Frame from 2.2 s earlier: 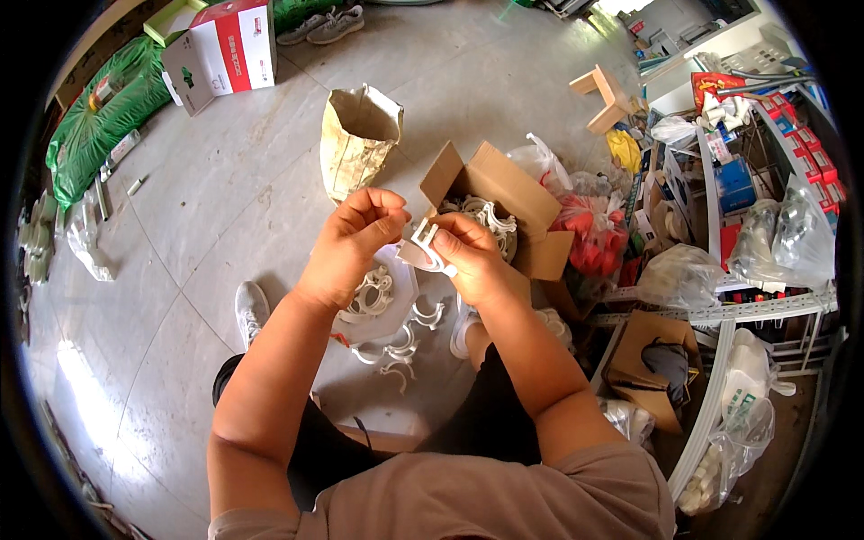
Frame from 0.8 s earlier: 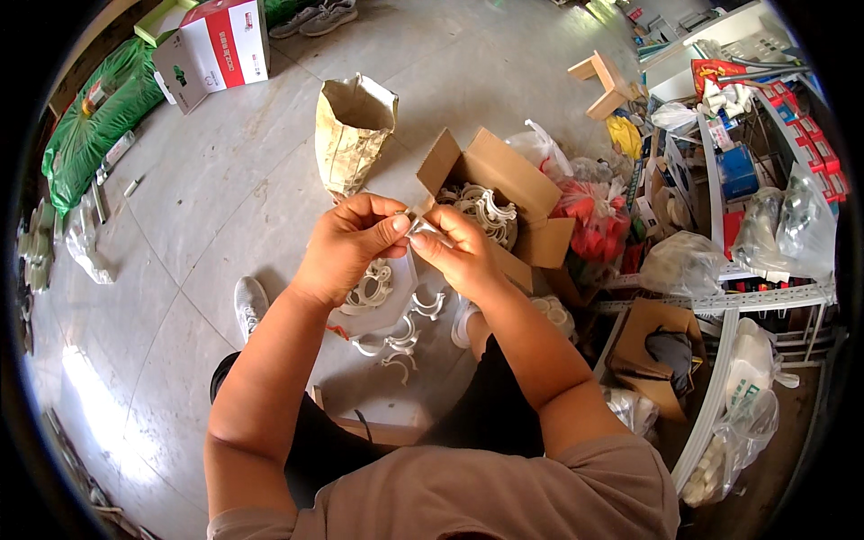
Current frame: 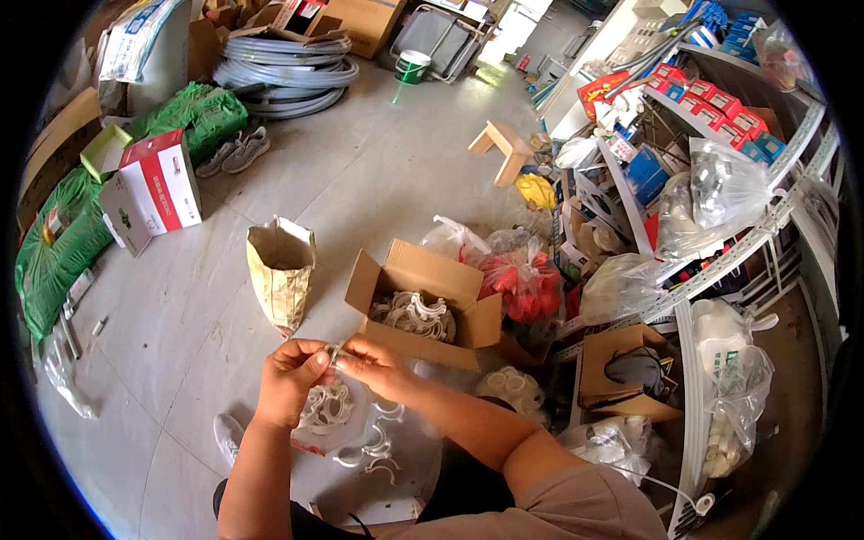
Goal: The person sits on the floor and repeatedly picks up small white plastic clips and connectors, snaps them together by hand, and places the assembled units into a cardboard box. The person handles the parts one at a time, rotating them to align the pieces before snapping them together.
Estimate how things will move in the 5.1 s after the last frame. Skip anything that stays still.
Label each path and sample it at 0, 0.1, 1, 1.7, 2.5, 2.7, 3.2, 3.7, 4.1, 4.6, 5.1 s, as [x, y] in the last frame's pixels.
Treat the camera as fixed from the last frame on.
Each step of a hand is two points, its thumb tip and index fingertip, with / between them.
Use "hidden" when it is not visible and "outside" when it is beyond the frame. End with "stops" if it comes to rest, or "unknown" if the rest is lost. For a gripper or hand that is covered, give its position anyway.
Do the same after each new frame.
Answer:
white plastic pipe clamp: [336, 356] [337, 356] [341, 357] [413, 313] hidden hidden hidden hidden hidden hidden hidden
white plastic pipe clamp: hidden hidden hidden hidden hidden hidden [300, 356] [342, 357] [339, 351] [336, 344] [339, 344]
left hand: [324, 354]/[326, 350] [323, 354]/[328, 351] [326, 348]/[328, 357] [275, 342]/[286, 339] [220, 341]/[233, 338] [226, 337]/[238, 336] [236, 323]/[247, 323] [312, 349]/[319, 344] [318, 344]/[321, 338] [316, 341]/[322, 334] [322, 347]/[323, 342]
right hand: [339, 362]/[340, 365] [342, 363]/[343, 364] [350, 359]/[347, 361] [409, 323]/[418, 306] [327, 405]/[325, 406] [321, 401]/[320, 402] [311, 345]/[311, 348] [340, 351]/[342, 356] [341, 344]/[339, 343] [341, 341]/[341, 346] [346, 348]/[344, 346]

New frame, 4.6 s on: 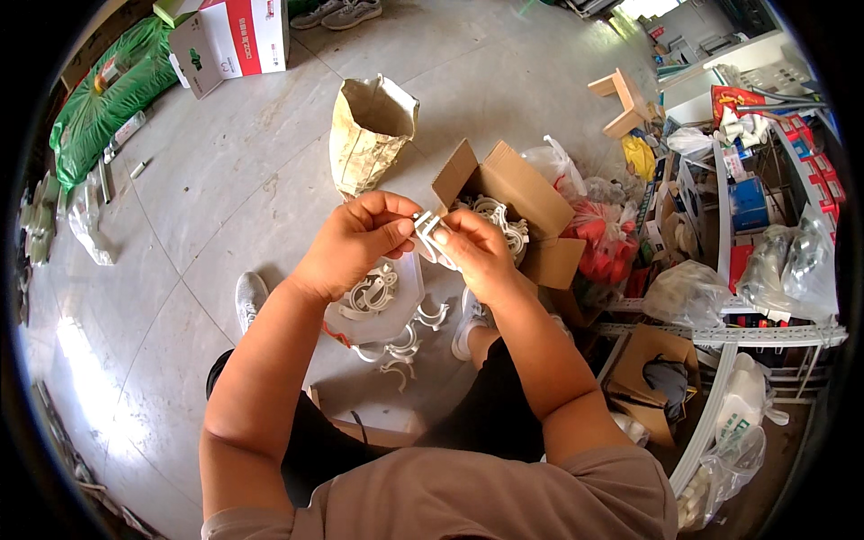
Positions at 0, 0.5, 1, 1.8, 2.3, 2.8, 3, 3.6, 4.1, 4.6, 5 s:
white plastic pipe clamp: [431, 235] [434, 235] [431, 239] [434, 237] [440, 251] [450, 249] [439, 244] [426, 251] [431, 281] [422, 278] [422, 286]
left hand: [409, 224]/[417, 218] [415, 234]/[415, 227] [414, 225]/[413, 232] [410, 218]/[409, 203] [407, 214]/[412, 202] [403, 208]/[410, 215] [407, 206]/[413, 222] [414, 230]/[413, 239] [410, 252]/[413, 247] [403, 248]/[400, 241] [404, 251]/[408, 239]
right hand: [438, 233]/[433, 238] [440, 244]/[436, 239] [433, 252]/[440, 248] [434, 253]/[441, 249] [461, 227]/[446, 237] [477, 211]/[458, 225] [453, 232]/[442, 236] [434, 252]/[423, 249] [449, 252]/[429, 263] [435, 257]/[418, 266] [436, 252]/[419, 268]

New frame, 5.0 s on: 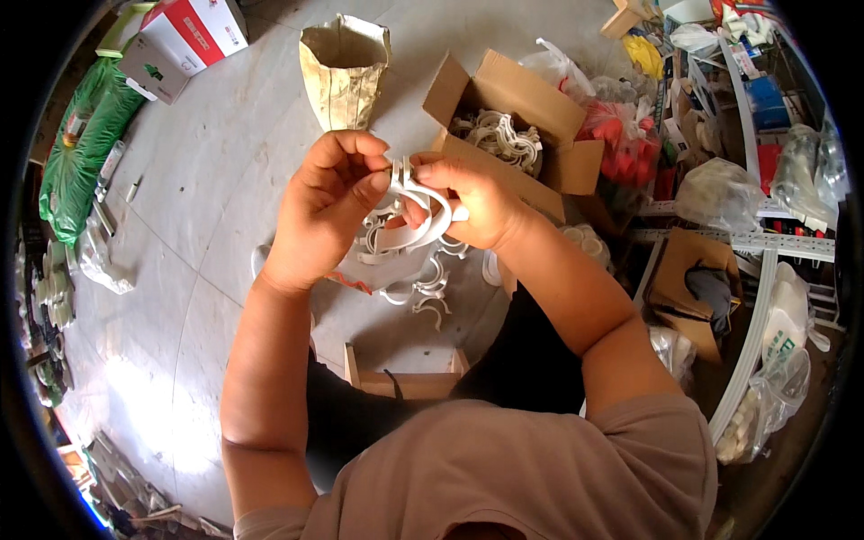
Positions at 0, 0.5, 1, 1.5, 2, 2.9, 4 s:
white plastic pipe clamp: [413, 209] [402, 195] [417, 188] [515, 136] hidden hidden hidden
left hand: [381, 173]/[381, 158] [384, 179]/[388, 176] [367, 165]/[373, 153] [328, 159]/[340, 155] [280, 148]/[294, 143] [268, 126]/[278, 122] [294, 134]/[305, 135]
right hand: [422, 168]/[407, 191] [413, 198]/[406, 201] [421, 159]/[410, 170] [516, 128]/[528, 126] [371, 252]/[367, 248] [388, 212]/[387, 201] [408, 147]/[402, 131]

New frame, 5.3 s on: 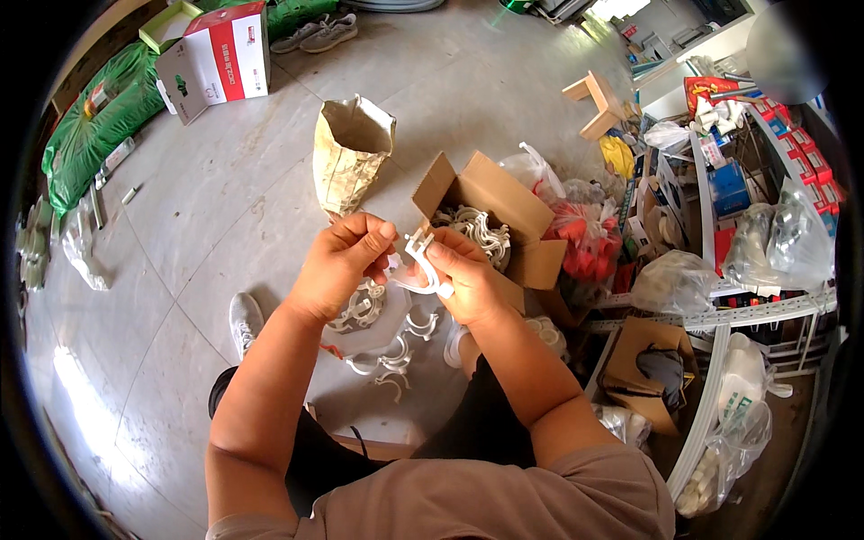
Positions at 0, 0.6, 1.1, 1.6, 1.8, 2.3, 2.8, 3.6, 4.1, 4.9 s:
white plastic pipe clamp: [421, 266] [409, 259] [415, 274] [429, 272] [452, 254] [414, 244] [410, 251] [471, 217] hidden hidden
left hand: [388, 226]/[392, 241] [385, 230]/[393, 229] [393, 243]/[390, 239] [388, 225]/[400, 225] [389, 228]/[396, 231] [390, 229]/[396, 241] [391, 234]/[390, 247] [314, 203]/[328, 200] [220, 237]/[237, 231] [192, 231]/[204, 235]
right hand: [435, 242]/[421, 251] [413, 250]/[405, 253] [422, 254]/[413, 261] [448, 237]/[435, 253] [484, 210]/[469, 229] [442, 229]/[443, 208] [409, 256]/[420, 252] [471, 228]/[481, 213] [337, 283]/[338, 283] [333, 284]/[334, 285]

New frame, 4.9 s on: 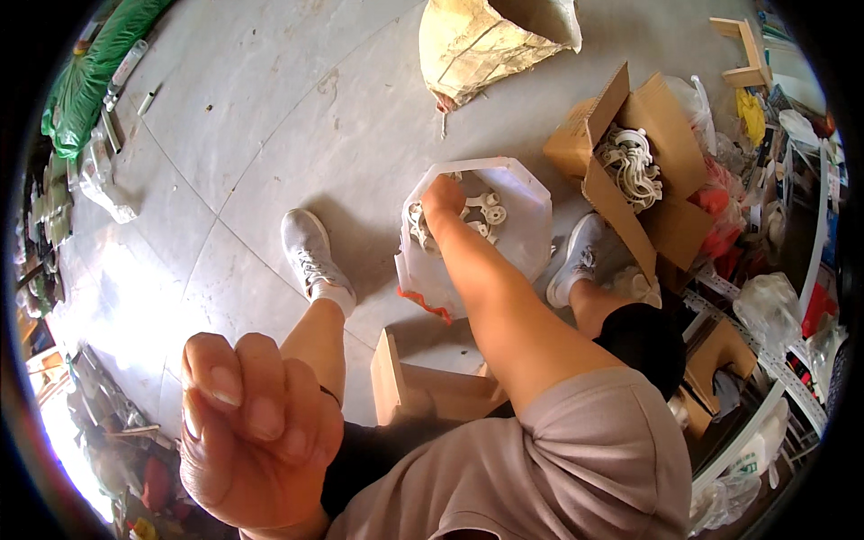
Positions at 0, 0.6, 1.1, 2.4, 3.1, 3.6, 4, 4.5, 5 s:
white plastic pipe clamp: hidden hidden hidden [689, 276] [686, 375] [687, 373] [694, 351] [701, 343] [707, 352]
left hand: [184, 375]/[222, 385] [542, 345]/[576, 325] [622, 344]/[615, 331] [660, 282]/[658, 287] [654, 383]/[652, 330] [671, 420]/[699, 321] [668, 393]/[700, 324] [678, 383]/[715, 326] [685, 382]/[723, 322]
right hand: [433, 189]/[434, 189] [556, 283]/[538, 274] [564, 281]/[559, 285] [684, 301]/[681, 293] [709, 372]/[707, 363] [701, 383]/[687, 374] [700, 368]/[687, 362] [707, 358]/[695, 348] [713, 367]/[732, 317]

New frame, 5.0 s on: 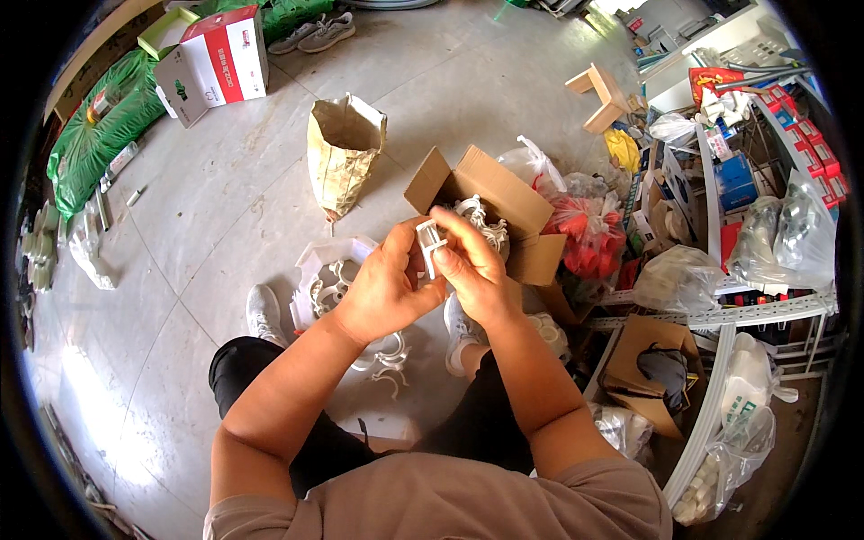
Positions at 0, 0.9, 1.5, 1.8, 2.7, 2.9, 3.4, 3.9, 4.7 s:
white plastic pipe clamp: [431, 247] [436, 244] [435, 236] [438, 245] [453, 254] [443, 259] [432, 261] stops
left hand: [442, 282]/[431, 225] [443, 278]/[437, 223] [438, 268]/[429, 219] [438, 269]/[432, 229] [387, 224]/[392, 221] [397, 228]/[407, 222] [411, 246]/[415, 233] [407, 251]/[413, 245] [405, 246]/[412, 243]
right hand: [440, 252]/[435, 218] [444, 246]/[441, 219] [437, 243]/[436, 216] [442, 245]/[440, 228] [461, 250]/[451, 226] [447, 259]/[440, 236] [431, 263]/[427, 241] stops

